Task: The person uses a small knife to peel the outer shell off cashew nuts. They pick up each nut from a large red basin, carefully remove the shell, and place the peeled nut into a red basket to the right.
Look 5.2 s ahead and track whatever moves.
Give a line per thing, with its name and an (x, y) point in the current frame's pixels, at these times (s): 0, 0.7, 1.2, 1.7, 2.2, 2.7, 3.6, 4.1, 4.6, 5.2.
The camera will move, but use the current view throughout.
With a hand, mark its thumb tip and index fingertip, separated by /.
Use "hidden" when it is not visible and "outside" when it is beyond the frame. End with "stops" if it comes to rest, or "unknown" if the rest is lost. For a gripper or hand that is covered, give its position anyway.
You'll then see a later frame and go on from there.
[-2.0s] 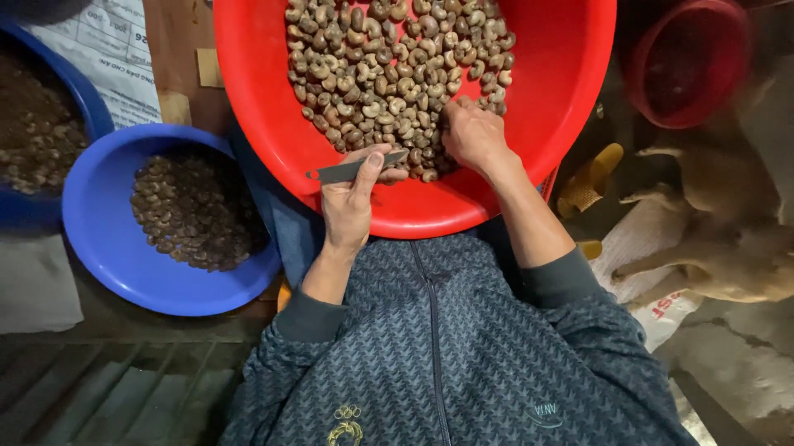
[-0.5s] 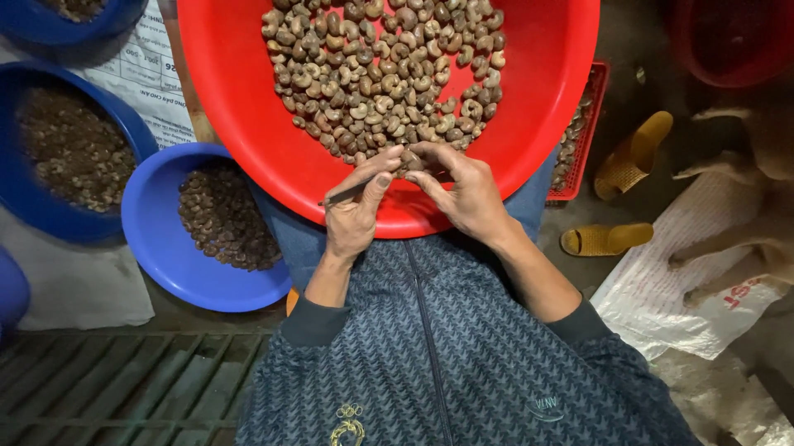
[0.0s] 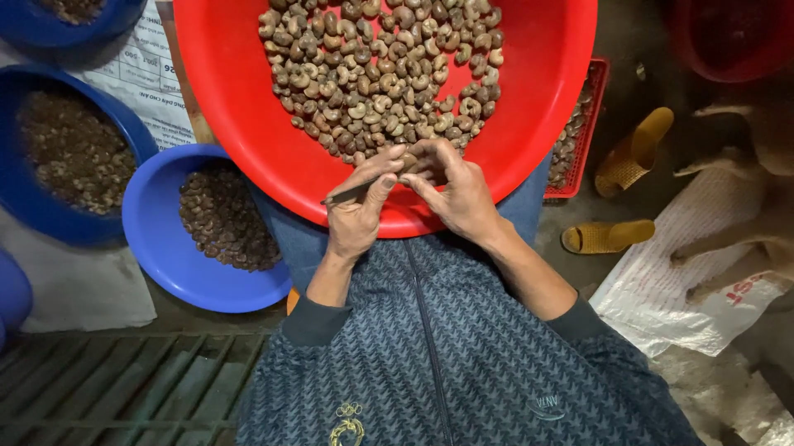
small dark knife: (359, 190) (358, 186) (352, 191) (347, 191) (352, 187) (350, 182) (311, 181) (304, 185) (330, 179) (342, 188)
brown cashew nut: (411, 162) (412, 170) (409, 162) (411, 151) (412, 160) (601, 134) hidden hidden hidden hidden
left hand: (396, 177)/(403, 163) (390, 174)/(398, 161) (384, 174)/(394, 158) (382, 174)/(392, 161) (386, 174)/(394, 159) (374, 167)/(383, 155) (329, 165)/(340, 149) (321, 168)/(332, 154) (348, 165)/(360, 152) (372, 169)/(382, 158)
right hand: (404, 178)/(409, 149) (412, 176)/(417, 163) (424, 159)/(425, 152) (418, 159)/(413, 138) (418, 165)/(410, 141) (598, 125)/(604, 118) (485, 91)/(483, 66) (392, 134)/(395, 128) (397, 159)/(395, 144) (399, 164)/(398, 147)

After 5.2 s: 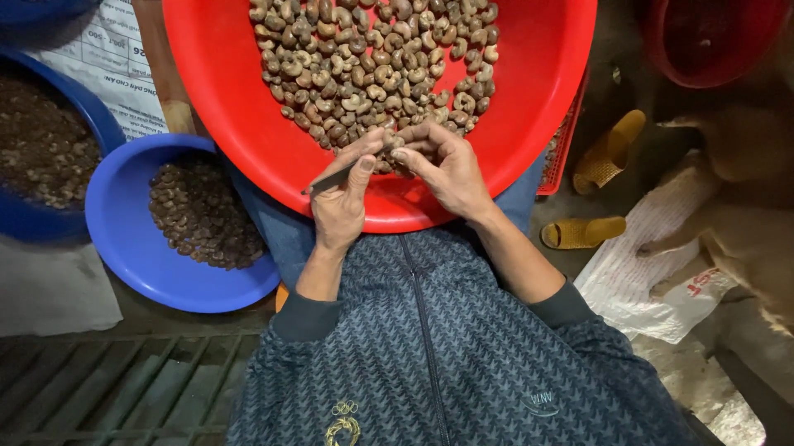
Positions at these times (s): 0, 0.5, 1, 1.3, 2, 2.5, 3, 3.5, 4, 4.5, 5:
small dark knife: (340, 175) (335, 176) (333, 180) (338, 182) (343, 177) (343, 179) (343, 173) (349, 166) (336, 165) (296, 174) (300, 172)
brown cashew nut: (395, 145) (395, 148) (392, 142) (391, 144) (390, 146) (399, 144) (603, 103) hidden hidden hidden hidden
left hand: (372, 156)/(381, 144) (369, 157)/(381, 143) (371, 159)/(380, 146) (374, 163)/(382, 148) (375, 158)/(381, 145) (378, 161)/(386, 146) (372, 158)/(380, 145) (371, 153)/(379, 141) (358, 148)/(366, 135) (308, 154)/(322, 138) (317, 151)/(330, 136)
right hand: (397, 152)/(396, 135) (394, 159)/(399, 139) (405, 148)/(400, 138) (399, 155)/(398, 136) (396, 161)/(390, 141) (403, 154)/(396, 138) (597, 112)/(602, 107) (567, 158)/(558, 159) (603, 104)/(616, 83) (359, 117)/(355, 99) (364, 140)/(364, 131)

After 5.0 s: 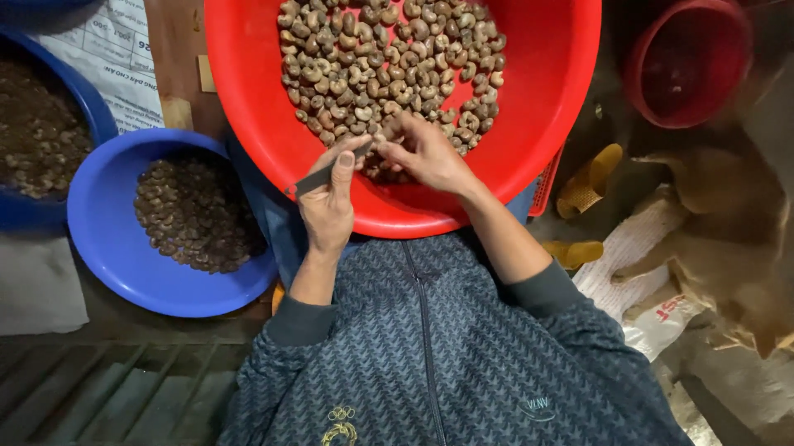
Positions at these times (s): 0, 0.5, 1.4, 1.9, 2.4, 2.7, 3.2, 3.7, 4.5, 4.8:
small dark knife: (329, 172) (356, 179) (353, 179) (353, 180) (373, 172) (365, 172) (347, 165) (317, 172) (359, 184) (367, 177)
brown cashew nut: (380, 140) (402, 153) (407, 160) (408, 163) (605, 163) hidden hidden hidden hidden hidden
left hand: (348, 153)/(361, 140) (390, 164)/(400, 153) (389, 167)/(398, 157) (389, 166)/(398, 158) (394, 159)/(406, 152) (382, 158)/(387, 148) (366, 158)/(369, 139) (338, 163)/(343, 144) (393, 167)/(399, 153) (394, 170)/(403, 155)
right hand: (384, 149)/(384, 141) (409, 160)/(404, 136) (398, 174)/(404, 144) (401, 177)/(408, 148) (590, 149)/(603, 147) (548, 189)/(554, 188) (617, 118)/(637, 104) (395, 118)/(379, 95) (413, 165)/(404, 136) (412, 171)/(413, 143)

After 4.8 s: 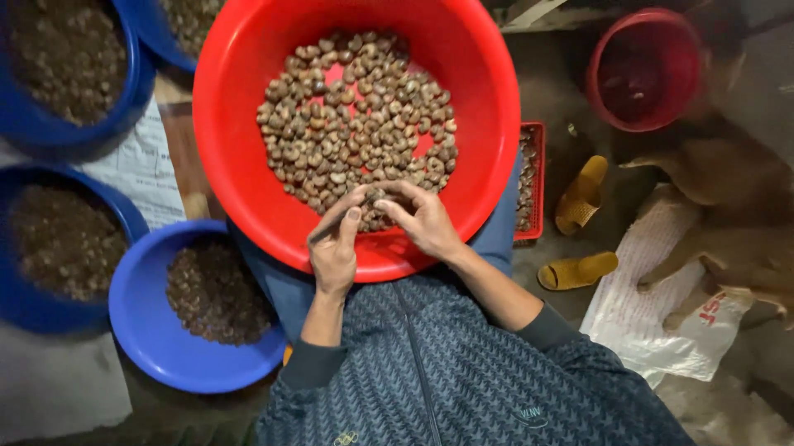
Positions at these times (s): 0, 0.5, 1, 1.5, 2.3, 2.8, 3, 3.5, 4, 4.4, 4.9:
small dark knife: (335, 222) (338, 224) (336, 222) (325, 223) (323, 228) (322, 219) (324, 219) (325, 222) (320, 226) (319, 228) (328, 232)
left hand: (357, 211)/(363, 197) (362, 211)/(369, 198) (355, 210)/(362, 198) (349, 211)/(355, 198) (348, 211)/(353, 198) (338, 208)/(344, 198) (339, 207)/(345, 197) (340, 211)/(344, 200) (337, 215)/(343, 205) (335, 213)/(340, 200) (352, 218)/(361, 207)
right hand: (377, 209)/(374, 185) (382, 207)/(385, 189) (385, 207)/(387, 188) (378, 212)/(380, 194) (375, 205)/(369, 209) (544, 145)/(540, 159) (520, 182)/(518, 193) (552, 129)/(548, 121) (398, 153)/(393, 143) (378, 196)/(376, 185) (382, 208)/(379, 199)

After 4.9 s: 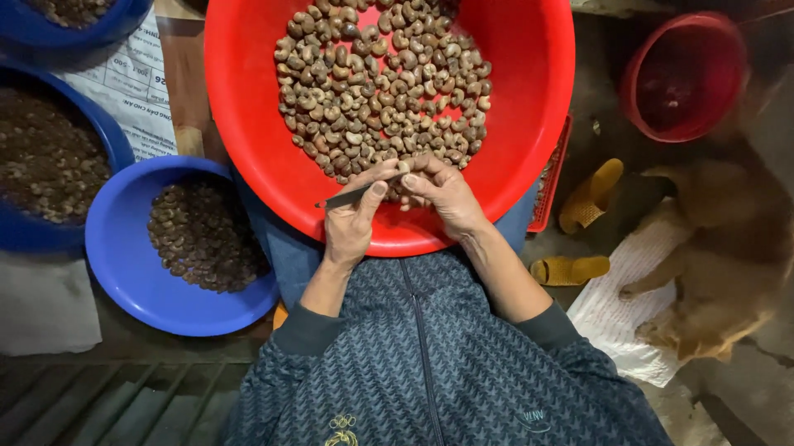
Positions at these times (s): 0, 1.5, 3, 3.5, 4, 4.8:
left hand: (384, 184)/(394, 173) (381, 183)/(387, 170) (376, 175)/(384, 165) (376, 177)/(383, 166) (367, 182)/(376, 171) (361, 181)/(370, 171)
right hand: (409, 177)/(407, 167) (406, 174)/(402, 155) (567, 154)/(571, 149) (565, 155)/(577, 147) (480, 107)/(480, 99) (437, 141)/(437, 126)

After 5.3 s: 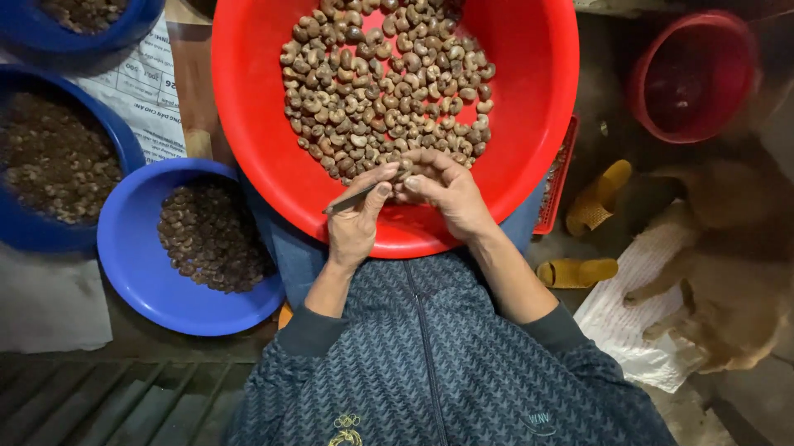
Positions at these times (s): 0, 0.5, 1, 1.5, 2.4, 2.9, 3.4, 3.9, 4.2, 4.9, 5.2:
small dark knife: (357, 197) (358, 200) (364, 197) (359, 188) (358, 185) (364, 185) (359, 192) (355, 192) (356, 184) (354, 184) (341, 193)
brown cashew nut: (404, 170) (408, 175) (409, 178) (424, 177) (420, 176) (413, 166) (410, 168) (416, 173) (603, 129) hidden hidden
left hand: (390, 183)/(396, 172) (392, 191)/(400, 180) (395, 192)/(400, 181) (383, 181)/(396, 168) (380, 174)/(392, 164) (388, 177)/(399, 166) (393, 181)/(398, 171) (384, 180)/(393, 169) (377, 176)/(386, 164) (377, 174)/(384, 163) (362, 183)/(370, 170)
right hand: (407, 180)/(406, 154) (404, 191)/(407, 160) (407, 193)/(409, 161) (426, 193)/(431, 162) (415, 192)/(428, 158) (422, 182)/(405, 171) (415, 176)/(408, 145) (419, 182)/(414, 154) (599, 138)/(615, 113) (588, 126)/(604, 104) (424, 95)/(415, 70)

